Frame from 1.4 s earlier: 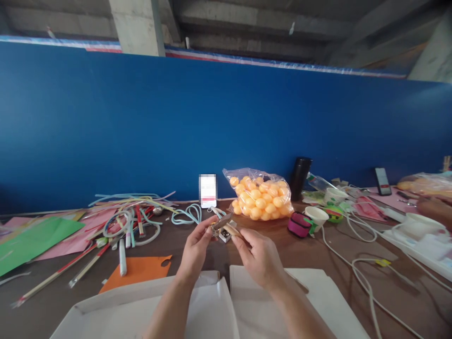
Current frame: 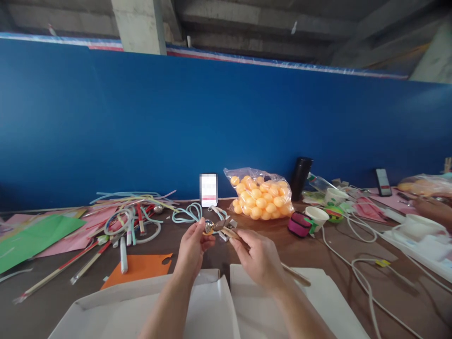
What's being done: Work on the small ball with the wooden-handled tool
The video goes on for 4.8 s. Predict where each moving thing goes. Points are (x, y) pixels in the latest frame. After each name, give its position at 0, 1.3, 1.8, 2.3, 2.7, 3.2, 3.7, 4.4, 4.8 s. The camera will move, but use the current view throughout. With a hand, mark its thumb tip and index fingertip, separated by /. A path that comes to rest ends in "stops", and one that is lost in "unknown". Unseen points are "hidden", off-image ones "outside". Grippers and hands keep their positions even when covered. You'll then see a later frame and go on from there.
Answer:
wooden-handled hammer: (237, 237) (235, 239) (236, 238) (235, 235) (236, 236) (237, 233) (237, 232) (243, 231) (238, 234)
orange ball studded with silver tacks: (208, 228) (208, 228) (207, 229) (208, 228) (212, 226) stops
left hand: (207, 220)/(207, 226) (205, 218)/(205, 227) (204, 218)/(204, 227) (205, 219)/(207, 217) (210, 224)/(210, 216) (214, 223)/(215, 218) (214, 223)/(217, 220) (212, 222)/(214, 215) (213, 222)/(215, 214)
right hand: (236, 238)/(230, 233) (234, 241)/(227, 232) (235, 240)/(228, 232) (236, 238)/(232, 233) (237, 238)/(232, 233) (239, 236)/(234, 228) (238, 236)/(233, 229) (243, 233)/(238, 226) (238, 236)/(232, 229)

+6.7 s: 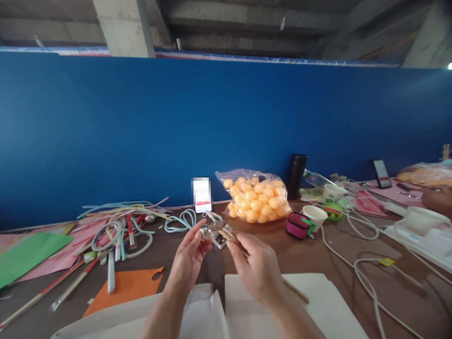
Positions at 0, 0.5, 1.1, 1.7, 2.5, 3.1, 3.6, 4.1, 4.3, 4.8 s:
wooden-handled hammer: (232, 239) (231, 239) (231, 238) (235, 249) (243, 274) (239, 277) stops
orange ball studded with silver tacks: (206, 233) (207, 233) (207, 232) (194, 229) (203, 231) (203, 234) (204, 234) (203, 234) (203, 234) (208, 233)
left hand: (202, 233)/(204, 220) (207, 234)/(208, 222) (209, 235)/(209, 223) (192, 229)/(191, 220) (200, 232)/(200, 223) (196, 231)/(201, 231) (197, 230)/(200, 231) (198, 231)/(201, 231) (198, 231)/(202, 231) (203, 233)/(205, 223)
right hand: (234, 243)/(228, 236) (233, 243)/(228, 238) (234, 242)/(228, 236) (239, 251)/(236, 252) (239, 261)/(237, 258) (229, 234)/(228, 237) (225, 236)/(221, 237) (226, 227)/(224, 232) (225, 229)/(226, 234) (221, 231)/(221, 232)

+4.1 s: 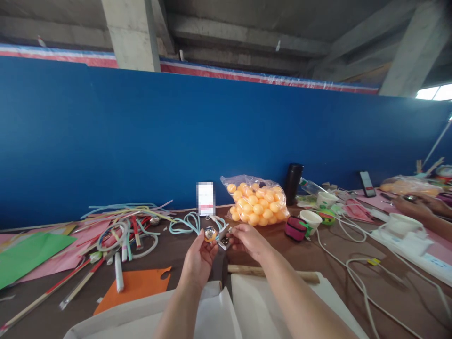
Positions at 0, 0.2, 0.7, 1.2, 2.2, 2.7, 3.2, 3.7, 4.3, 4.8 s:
orange ball studded with silver tacks: (210, 234) (210, 234) (215, 234) (218, 236) (220, 236) stops
left hand: (205, 231)/(208, 232) (205, 232)/(209, 232) (211, 233)/(212, 225) (214, 234)/(218, 228) (215, 235)/(219, 226) (215, 234)/(219, 227) (215, 234)/(219, 227) (216, 235)/(219, 228) (218, 236)/(223, 227) (219, 237)/(223, 228)
right hand: (230, 229)/(229, 234) (230, 230)/(232, 235) (229, 231)/(228, 232) (225, 234)/(225, 234) stops

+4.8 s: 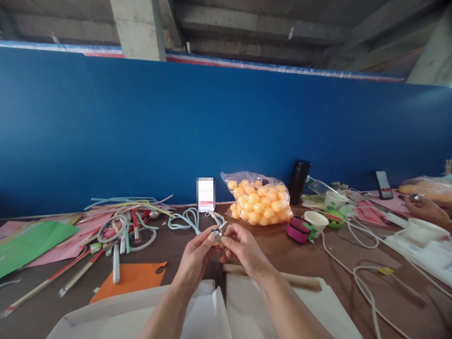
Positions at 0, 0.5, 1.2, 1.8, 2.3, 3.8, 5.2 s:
wooden-handled hammer: (244, 271) (244, 271) (244, 271) (244, 268) (240, 239) stops
orange ball studded with silver tacks: (217, 237) (214, 236) (214, 238) (205, 231) (207, 232) (212, 233) (212, 234)
left hand: (214, 235)/(219, 226) (210, 233)/(219, 226) (210, 233)/(214, 226) (200, 231)/(204, 228) (203, 231)/(205, 224) (208, 233)/(210, 224) (209, 231)/(211, 223)
right hand: (220, 235)/(225, 238) (222, 231)/(222, 236) (221, 229)/(223, 234) (256, 272)/(244, 265) (245, 248)/(237, 238) stops

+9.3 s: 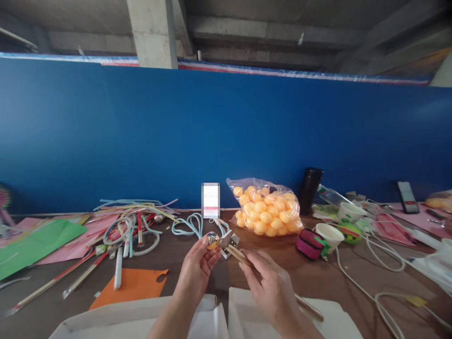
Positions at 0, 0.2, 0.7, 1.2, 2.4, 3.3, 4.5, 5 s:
wooden-handled hammer: (239, 255) (239, 255) (240, 255) (245, 253) (242, 252) (251, 269) (248, 286) (248, 286)
orange ball studded with silver tacks: (213, 241) (214, 242) (215, 242) (213, 241) (214, 242) (204, 237) stops
left hand: (209, 240)/(211, 237) (210, 241)/(212, 236) (210, 241)/(212, 238) (208, 240)/(211, 240) (209, 240)/(213, 238) (200, 236)/(203, 234) (205, 237)/(206, 235) (204, 236)/(206, 235)
right hand: (246, 263)/(240, 252) (247, 265)/(239, 252) (247, 263)/(241, 251) (250, 261)/(244, 248) (248, 262)/(243, 248) (256, 273)/(251, 267) (212, 215)/(212, 208) unknown

